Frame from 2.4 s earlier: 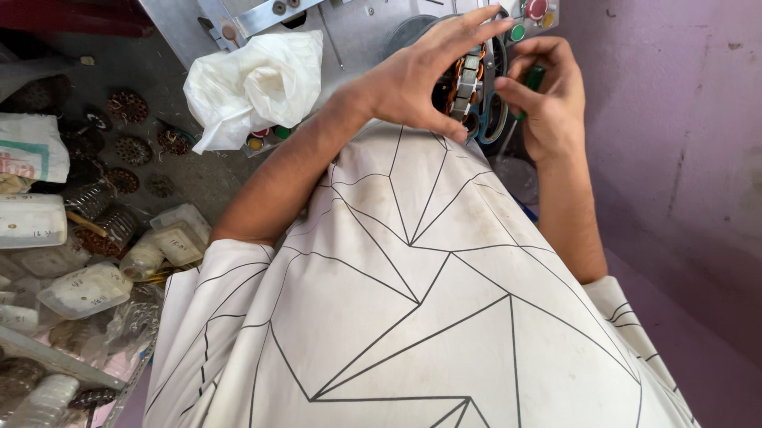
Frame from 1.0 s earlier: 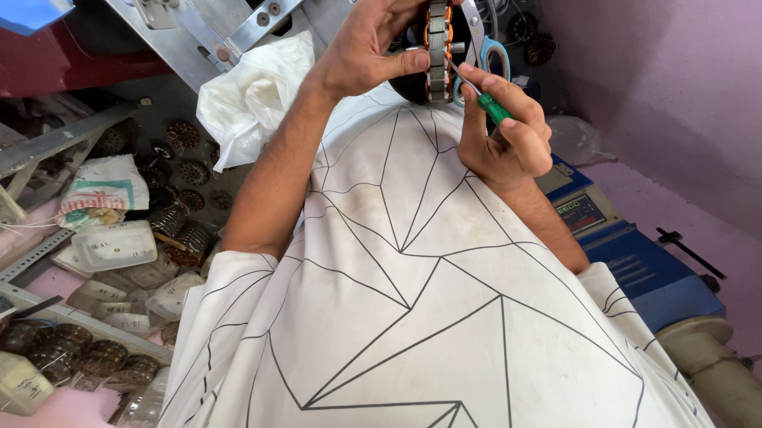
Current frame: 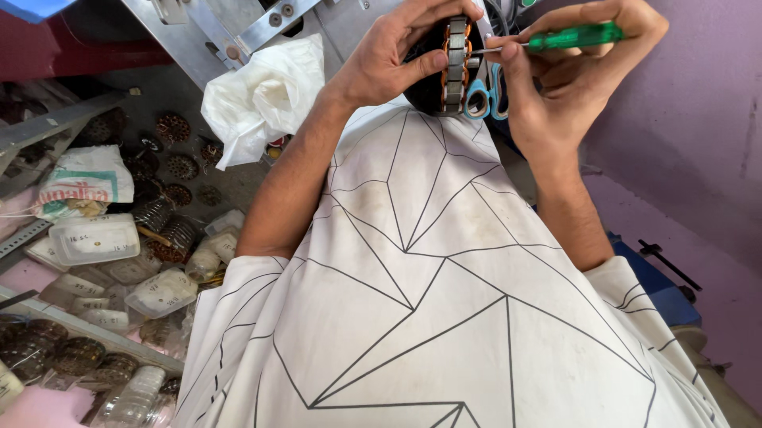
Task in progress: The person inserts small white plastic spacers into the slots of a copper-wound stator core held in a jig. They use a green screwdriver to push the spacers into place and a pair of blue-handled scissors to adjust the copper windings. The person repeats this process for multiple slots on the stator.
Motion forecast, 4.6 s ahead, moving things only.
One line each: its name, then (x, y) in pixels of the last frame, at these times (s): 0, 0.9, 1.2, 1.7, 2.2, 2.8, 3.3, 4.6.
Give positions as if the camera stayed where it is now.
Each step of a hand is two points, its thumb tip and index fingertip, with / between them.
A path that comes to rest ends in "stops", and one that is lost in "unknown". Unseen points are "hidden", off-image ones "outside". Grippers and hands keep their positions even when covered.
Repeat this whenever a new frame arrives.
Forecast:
green screwdriver: (548, 42) hidden hidden (564, 114) (483, 141) (473, 132) (468, 130) (490, 109)
blue-handled scissors: (486, 78) (492, 59) (492, 62) (545, 53) (441, 96) (432, 85) (429, 86) (475, 58)
small white plastic spacer: hidden hidden hidden (259, 88) outside outside outside (432, 87)
left hand: (448, 61)/(458, 1) (286, 95)/(280, 97) (291, 112)/(291, 104) (264, 83)/(257, 76) outside outside outside (421, 81)/(421, 71)
right hand: (516, 39)/(588, 24) (512, 93)/(511, 77) (480, 108)/(506, 90) (515, 111)/(531, 89) (434, 166)/(439, 134) (425, 154)/(428, 127) (423, 152)/(425, 124) (465, 118)/(481, 97)

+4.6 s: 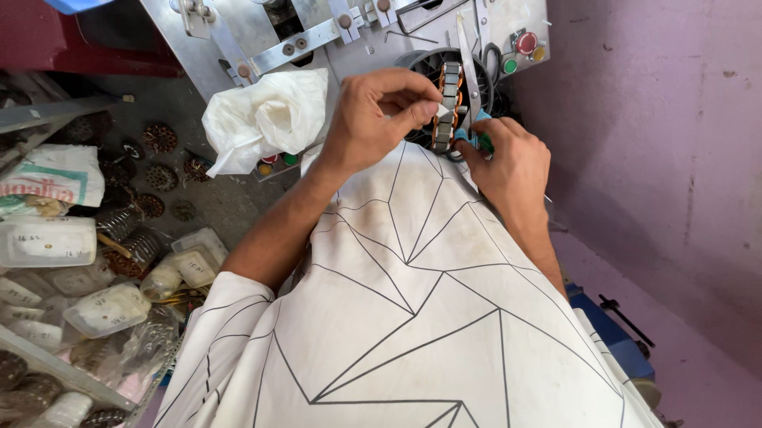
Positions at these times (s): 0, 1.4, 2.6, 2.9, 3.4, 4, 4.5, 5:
copper-wound stator core: (449, 100) (449, 100) (449, 100) (449, 100) (449, 100) (466, 118) stops
green screwdriver: (482, 141) (501, 150) (498, 151) (494, 153) (512, 151) (508, 155) (498, 154) (492, 147)
blue-handled scissors: (474, 97) (495, 94) stops
small white plastic spacer: (442, 111) (462, 125) (460, 127) (460, 127) (472, 133) (482, 124) stops
left hand: (433, 104)/(433, 97) (454, 124)/(455, 116) (453, 125)/(457, 118) (454, 125)/(459, 119) (465, 139)/(470, 133) (464, 129)/(483, 98) (465, 116)/(486, 100) (466, 117)/(478, 103)
right hand: (460, 147)/(476, 131) (466, 127)/(472, 126) (466, 129)/(472, 124) (465, 129)/(473, 127) (471, 140)/(482, 126) (480, 129)/(493, 124) (481, 130)/(489, 121) (479, 136)/(484, 129)

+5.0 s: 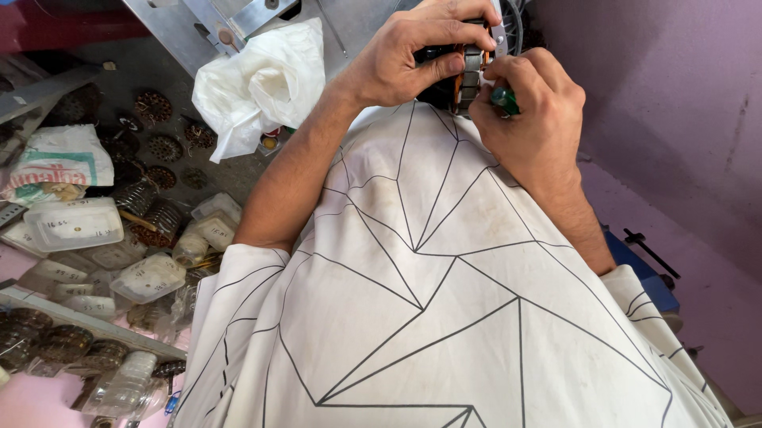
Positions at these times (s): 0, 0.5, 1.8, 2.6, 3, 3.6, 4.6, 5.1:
copper-wound stator core: (472, 69) (468, 69) (467, 76) (457, 76) (453, 61) (462, 51) (469, 41) (462, 46)
green screwdriver: (505, 101) (500, 114) (540, 69) (527, 42) (566, 48) (516, 129) (543, 100) (522, 74)
left hand: (470, 68)/(485, 47) (464, 69)/(480, 53) (454, 99)/(481, 34) (450, 102)/(473, 39) (461, 119)/outside (452, 80)/(486, 20) (465, 55)/(488, 14) (451, 54)/(453, 33)
right hand: (488, 88)/(494, 79) (486, 84)/(494, 82) (486, 82)/(493, 66) (476, 71)/(497, 46) (587, 26)/outside (496, 101)/(545, 143) (517, 82)/(568, 120) (504, 63)/(540, 90)

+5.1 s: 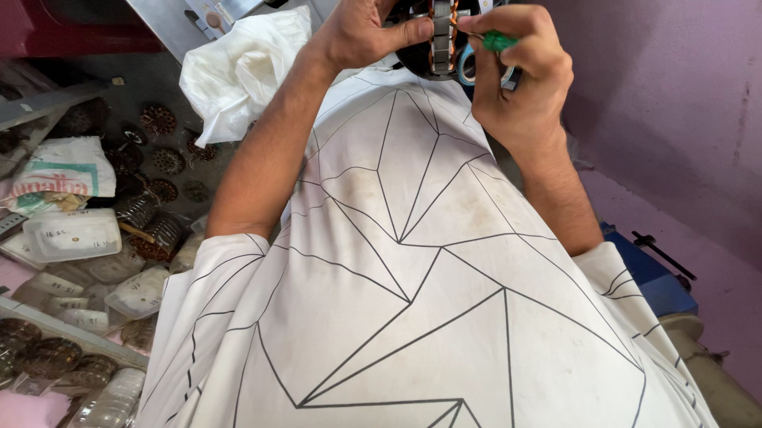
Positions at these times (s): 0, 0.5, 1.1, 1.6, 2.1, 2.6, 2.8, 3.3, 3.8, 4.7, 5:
copper-wound stator core: (443, 31) (443, 36) (437, 46) (438, 40) (438, 29) (446, 24) stops
green screwdriver: (493, 40) (518, 9) outside outside (536, 35) (532, 48) (531, 52) (528, 61) (543, 59) (498, 90) (483, 98)
blue-handled scissors: (476, 62) (476, 62) (476, 62) (476, 62) (476, 62) (491, 10) (491, 14) (500, 31) (507, 25) (449, 42) (433, 53)
small white plastic spacer: hidden hidden hidden hidden hidden hidden hidden hidden (263, 79) outside outside
left hand: (429, 34)/(430, 13) (434, 27)/outside (429, 44)/outside (430, 46)/outside (420, 33)/outside (280, 72)/(279, 69) (281, 88)/(272, 75) (274, 85)/(278, 82) (265, 82)/(256, 69) outside outside
right hand: (477, 33)/(510, 54) (491, 3)/outside (473, 1)/outside outside (488, 49)/(484, 50) (487, 63)/(512, 38) (484, 72)/(511, 44) (495, 75)/(517, 63) (498, 72)/(526, 61) (444, 115)/(448, 86) (434, 124)/(436, 94)

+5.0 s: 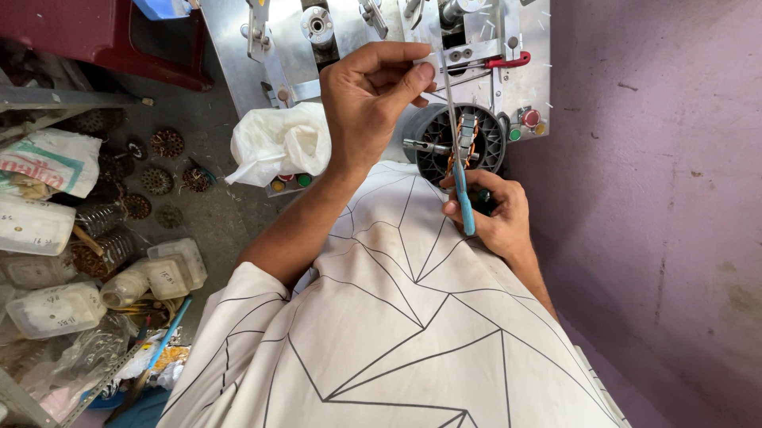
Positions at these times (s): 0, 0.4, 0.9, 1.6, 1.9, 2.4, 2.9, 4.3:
green screwdriver: (481, 199) (479, 200) (509, 196) (514, 183) (493, 198) (501, 190) (518, 186) (500, 192)
blue-handled scissors: (457, 158) (454, 160) (491, 150) (503, 136) stops
small white plastic spacer: (431, 61) (437, 61) (438, 69) (475, 157) (470, 158) (472, 161) (481, 164) (475, 163)
left hand: (425, 67)/(425, 50) (433, 65)/(430, 50) (438, 77)/(431, 58) (472, 159)/(470, 153) (465, 159)/(468, 152) (466, 158)/(470, 151) (473, 163)/(478, 160) (470, 162)/(473, 157)
right hand: (442, 207)/(447, 187) (438, 205)/(443, 186) (469, 190)/(487, 177) (477, 161)/(486, 157) (474, 168)/(476, 160) (475, 164)/(481, 158) (483, 160)/(492, 163) (477, 167)/(484, 164)

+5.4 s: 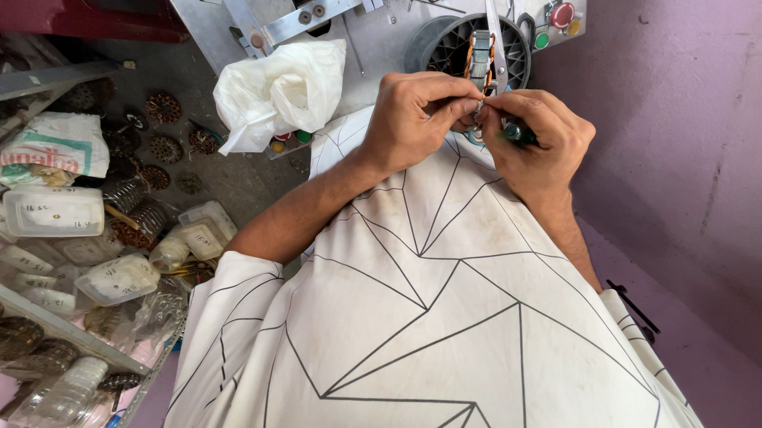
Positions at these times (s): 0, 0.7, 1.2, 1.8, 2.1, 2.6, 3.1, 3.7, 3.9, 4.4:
copper-wound stator core: (480, 67) (480, 67) (480, 67) (480, 67) (492, 77) (489, 87) (485, 81) (472, 84) (469, 84) (462, 86)
green screwdriver: (517, 134) (502, 137) (522, 127) (533, 124) (536, 126) (511, 134) (502, 134) (488, 129) (492, 118) (486, 123)
small white plastic spacer: (481, 102) (483, 101) (483, 100) (490, 105) (499, 99) (497, 98) (491, 95) stops
left hand: (475, 103)/(482, 94) (476, 104)/(482, 93) (473, 101)/(482, 93) (484, 112)/(494, 85) (470, 106)/(503, 48) (476, 110)/(497, 77) (475, 96)/(498, 69) (477, 95)/(494, 77) stops
right hand: (488, 106)/(496, 98) (483, 104)/(492, 104) (487, 103)/(494, 101) (493, 108)/(503, 92) (500, 106)/(513, 97) (494, 107)/(505, 103) (494, 102)/(501, 92) (491, 110)/(494, 94) stops

